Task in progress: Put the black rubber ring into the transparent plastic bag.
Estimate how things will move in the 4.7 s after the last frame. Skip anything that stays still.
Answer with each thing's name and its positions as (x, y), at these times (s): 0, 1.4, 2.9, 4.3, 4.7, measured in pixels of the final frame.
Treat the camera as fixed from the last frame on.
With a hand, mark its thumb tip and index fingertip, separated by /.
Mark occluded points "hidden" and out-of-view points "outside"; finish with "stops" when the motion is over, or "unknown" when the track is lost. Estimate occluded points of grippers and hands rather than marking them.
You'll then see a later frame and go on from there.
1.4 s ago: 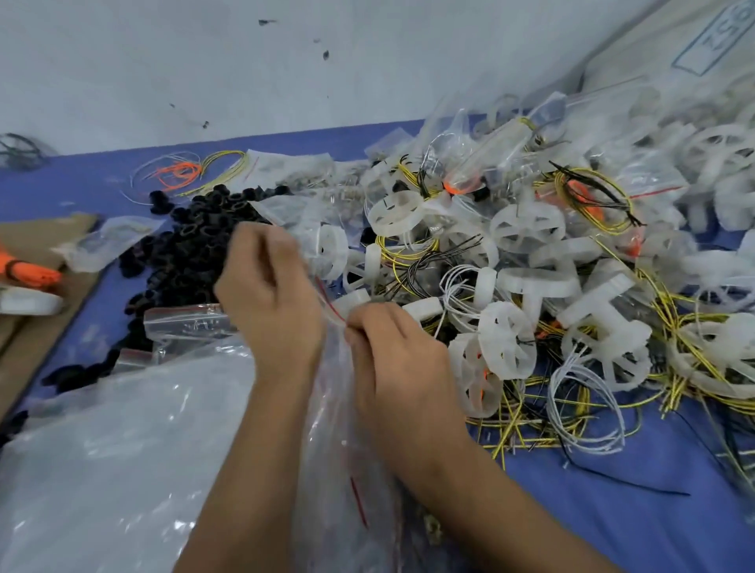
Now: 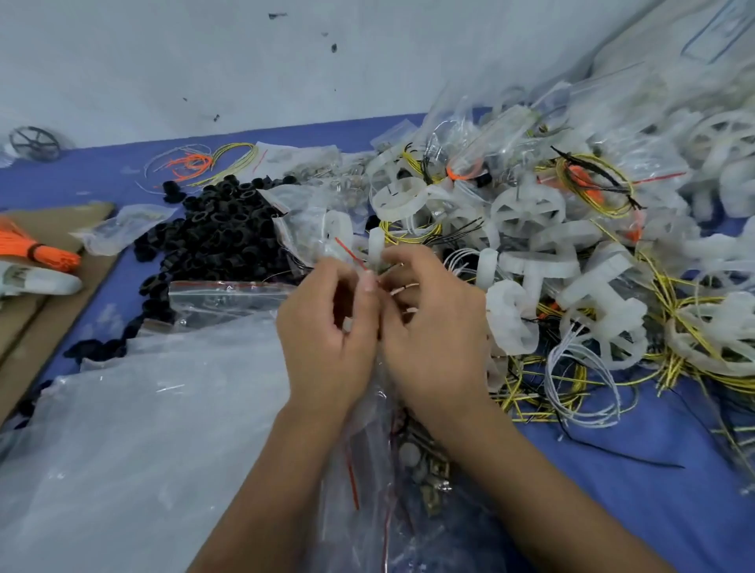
clear zip bag with red seal: (354, 402) (330, 393) (325, 414) (372, 356) (348, 351)
white plastic spoked wheel: hidden (378, 308) (352, 311) hidden hidden
left hand: (362, 270)/(360, 294) (318, 297)/(300, 291) (322, 266)/(318, 287) (377, 204)/(386, 223) (349, 201)/(356, 209)
right hand: (378, 280)/(382, 256) (380, 306)/(389, 265) (365, 299)/(367, 293) (381, 296)/(382, 272) (392, 311)/(342, 296)

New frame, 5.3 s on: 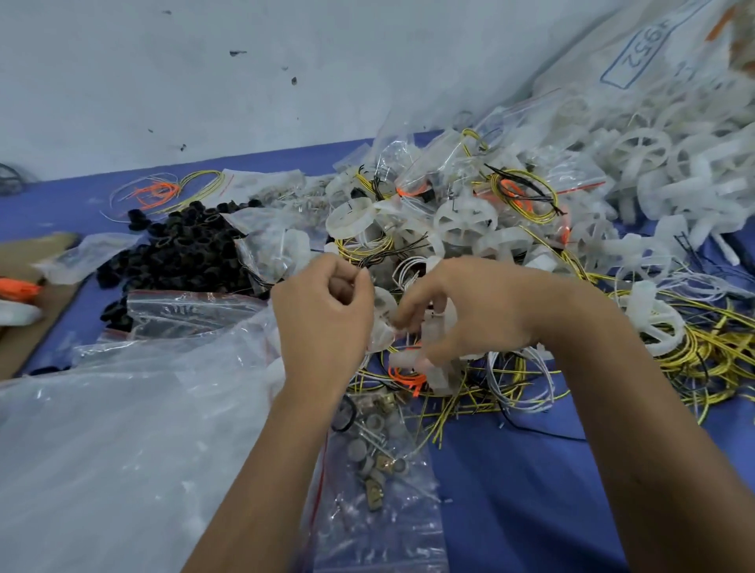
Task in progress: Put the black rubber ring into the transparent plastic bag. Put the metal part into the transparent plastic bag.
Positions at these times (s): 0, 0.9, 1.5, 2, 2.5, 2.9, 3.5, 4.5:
clear zip bag with red seal: (260, 354) (257, 358) (217, 337) (216, 339) (223, 337) (226, 328) (217, 328) (215, 329)
white plastic spoked wheel: (436, 352) (355, 264) (354, 311) (301, 328) (231, 349) (236, 344) (225, 341) (224, 345)
clear zip bag of metal hardware: (377, 479) (377, 479) (377, 479) (377, 479) (377, 479) (377, 479) (388, 452) (391, 462)
left hand: (365, 266)/(367, 286) (307, 273)/(317, 286) (321, 254)/(327, 274) (328, 233)/(332, 257) (335, 258)/(339, 271) (314, 262)/(318, 278) (292, 250)/(298, 271) (296, 249)/(302, 267)
right hand: (409, 364)/(393, 332) (380, 257)/(352, 275) (364, 276)/(364, 308) (349, 339)/(328, 352) (352, 353)/(339, 360) (346, 365)/(363, 356) (361, 354)/(370, 356) (337, 311)/(337, 258)

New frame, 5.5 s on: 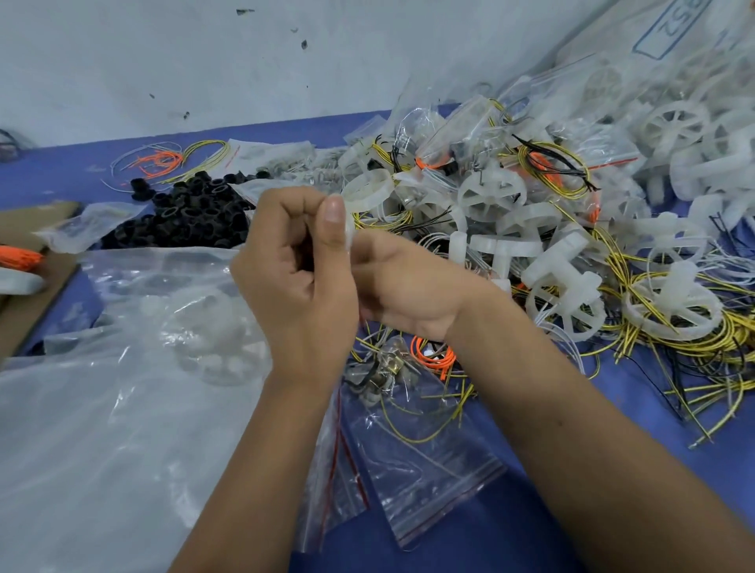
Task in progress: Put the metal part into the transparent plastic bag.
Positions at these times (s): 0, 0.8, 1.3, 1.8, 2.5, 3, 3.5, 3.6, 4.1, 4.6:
clear zip bag with red seal: (206, 307) (226, 330) (200, 322) (214, 316) (236, 314) (239, 319) (259, 315) (278, 311) (329, 309) (314, 301)
white plastic spoked wheel: (218, 336) (244, 342) (212, 342) (221, 335) (248, 331) (254, 331) (267, 331) (291, 327) (339, 316) (319, 308)
black rubber ring: hidden hidden (348, 316) (376, 229) hidden hidden hidden hidden hidden hidden
coil of white wire: (564, 348) (564, 348) (564, 348) (564, 348) (564, 348) (564, 348) (564, 348) (564, 348) (564, 348) (557, 362)
left hand: (323, 197)/(326, 219) (333, 232)/(342, 247) (270, 218)/(279, 237) (289, 219)/(296, 237) (330, 219)/(337, 238) (357, 236)/(356, 251) (376, 231)/(378, 246) (397, 213)/(398, 232) (449, 251)/(455, 267) (432, 253)/(433, 270)
right hand: (332, 288)/(313, 291) (380, 278)/(360, 269) (357, 301)/(342, 286) (381, 240)/(388, 223) (358, 301)/(336, 276) (376, 312)/(341, 287) (418, 233)/(396, 217) (452, 224)/(437, 230) (524, 280)/(537, 282) (543, 322)/(523, 318)

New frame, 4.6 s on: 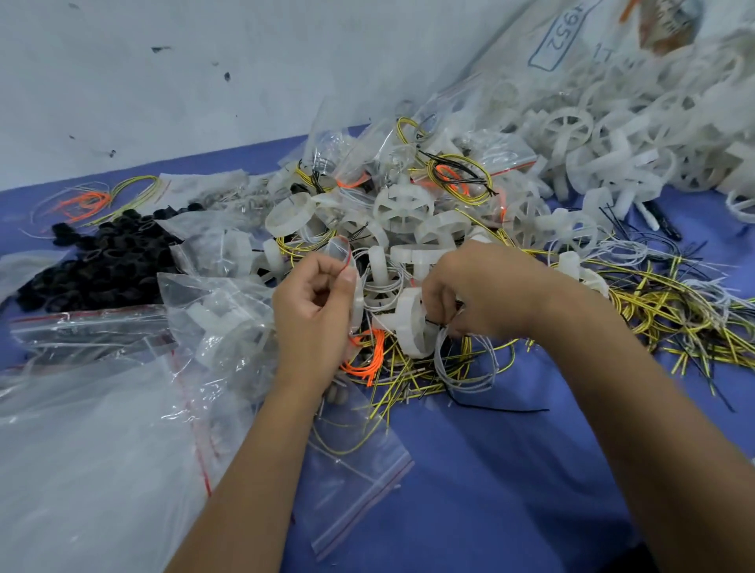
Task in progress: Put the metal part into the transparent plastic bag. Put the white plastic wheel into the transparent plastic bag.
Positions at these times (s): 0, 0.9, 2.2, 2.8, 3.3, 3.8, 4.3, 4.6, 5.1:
clear zip bag with red seal: (230, 331) (224, 335) (202, 332) (196, 335) (192, 342) (234, 337) (210, 339) (202, 338) (198, 339)
white plastic spoked wheel: (236, 337) (233, 346) (216, 340) (210, 342) (202, 350) (233, 354) (214, 354) (204, 357) (201, 358)
coil of white wire: (465, 358) (364, 231) hidden hidden hidden hidden hidden hidden hidden
coil of yellow wire: (304, 245) (304, 245) (304, 245) (304, 245) (304, 245) (304, 245) (304, 245) (304, 245) (293, 255)
left hand: (346, 270)/(347, 286) (318, 258)/(324, 277) (319, 230)/(323, 242) (315, 220)/(320, 233) (276, 217)/(280, 230) (352, 265)/(351, 278) (287, 249)/(296, 260) (252, 250)/(262, 259) (252, 251)/(264, 260)
right hand: (457, 322)/(437, 320) (396, 214)/(386, 200) (333, 267)/(330, 279) (317, 320)/(309, 324) (325, 326)/(294, 332) (407, 228)/(380, 218) (377, 216)/(358, 215) (320, 238)/(315, 238) (300, 258)/(298, 250)

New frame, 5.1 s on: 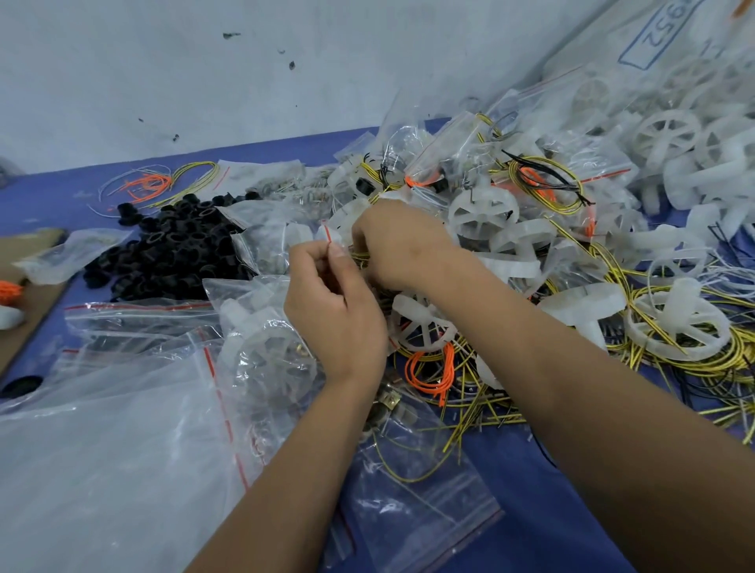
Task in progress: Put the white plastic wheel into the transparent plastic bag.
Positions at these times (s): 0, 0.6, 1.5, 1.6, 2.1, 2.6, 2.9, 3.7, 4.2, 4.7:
clear zip bag with red seal: (265, 337) (266, 337) (260, 338) (256, 335) (308, 320) (312, 310) (315, 314) (304, 327) (315, 316) (327, 320)
white plastic spoked wheel: (267, 357) (269, 357) (265, 358) (262, 348) (285, 361) (295, 355) (294, 355) (293, 360) (294, 362) (307, 364)
coil of yellow wire: (360, 254) (394, 189) (439, 202) (427, 218) (383, 279) (341, 285) (331, 301) (312, 318) (321, 304) (337, 325)
left hand: (326, 248)/(337, 258) (331, 249)/(342, 257) (337, 233)/(350, 250) (339, 221)/(352, 238) (363, 222)/(356, 230) (384, 209)/(377, 215) (391, 215)/(383, 219) (381, 213)/(376, 219) (336, 213)/(335, 220) (362, 243)/(359, 245)
right hand: (365, 258)/(364, 249) (416, 167)/(414, 179) (485, 157)/(474, 171) (470, 166)/(460, 183) (418, 229)/(408, 248) (367, 237)/(359, 248) (380, 225)/(377, 243) (291, 305)/(358, 320) (354, 221)/(371, 265) (405, 249)/(390, 252)

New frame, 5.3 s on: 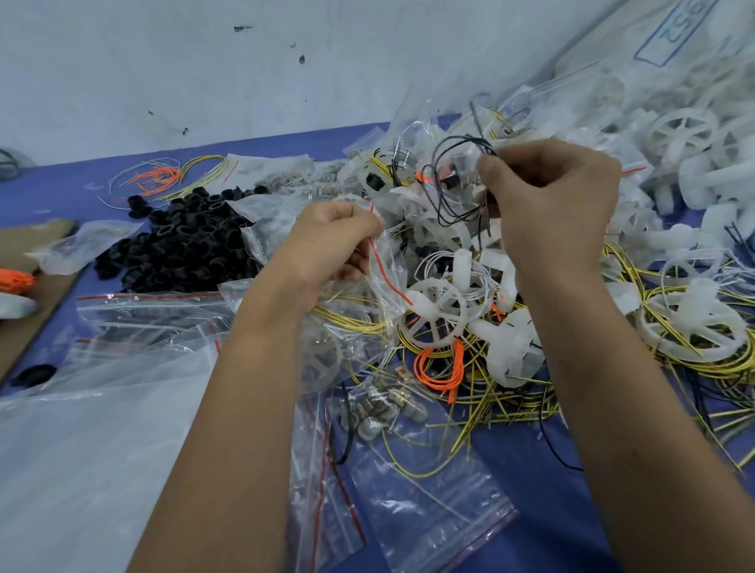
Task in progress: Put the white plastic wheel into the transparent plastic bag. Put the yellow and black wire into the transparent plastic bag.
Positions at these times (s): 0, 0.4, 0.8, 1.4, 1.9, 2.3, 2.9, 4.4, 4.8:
clear zip bag with red seal: (342, 313) (337, 314) (343, 318) (343, 318) (343, 318) (343, 318) (343, 318) (337, 306) (327, 305)
coil of yellow wire: (350, 319) (343, 316) (350, 319) (350, 319) (350, 319) (350, 319) (350, 319) (345, 317) (329, 313)
coil of black wire: (462, 177) (529, 132) (546, 69) (476, 170) (477, 187) (477, 204) (489, 188) (468, 192) (388, 240)
left hand: (379, 230)/(375, 237) (370, 216)/(366, 228) (405, 153)/(400, 148) (404, 209)/(402, 243) (426, 244)/(387, 234) (403, 263)/(401, 254) (422, 222)/(404, 227) (341, 228)/(343, 225) (352, 205)/(350, 205)
right hand: (483, 159)/(485, 163) (547, 117)/(558, 121) (581, 39)/(591, 47) (505, 150)/(508, 159) (503, 168)/(504, 176) (502, 181)/(507, 188) (517, 177)/(519, 184) (490, 162)/(487, 166) (399, 216)/(406, 218)

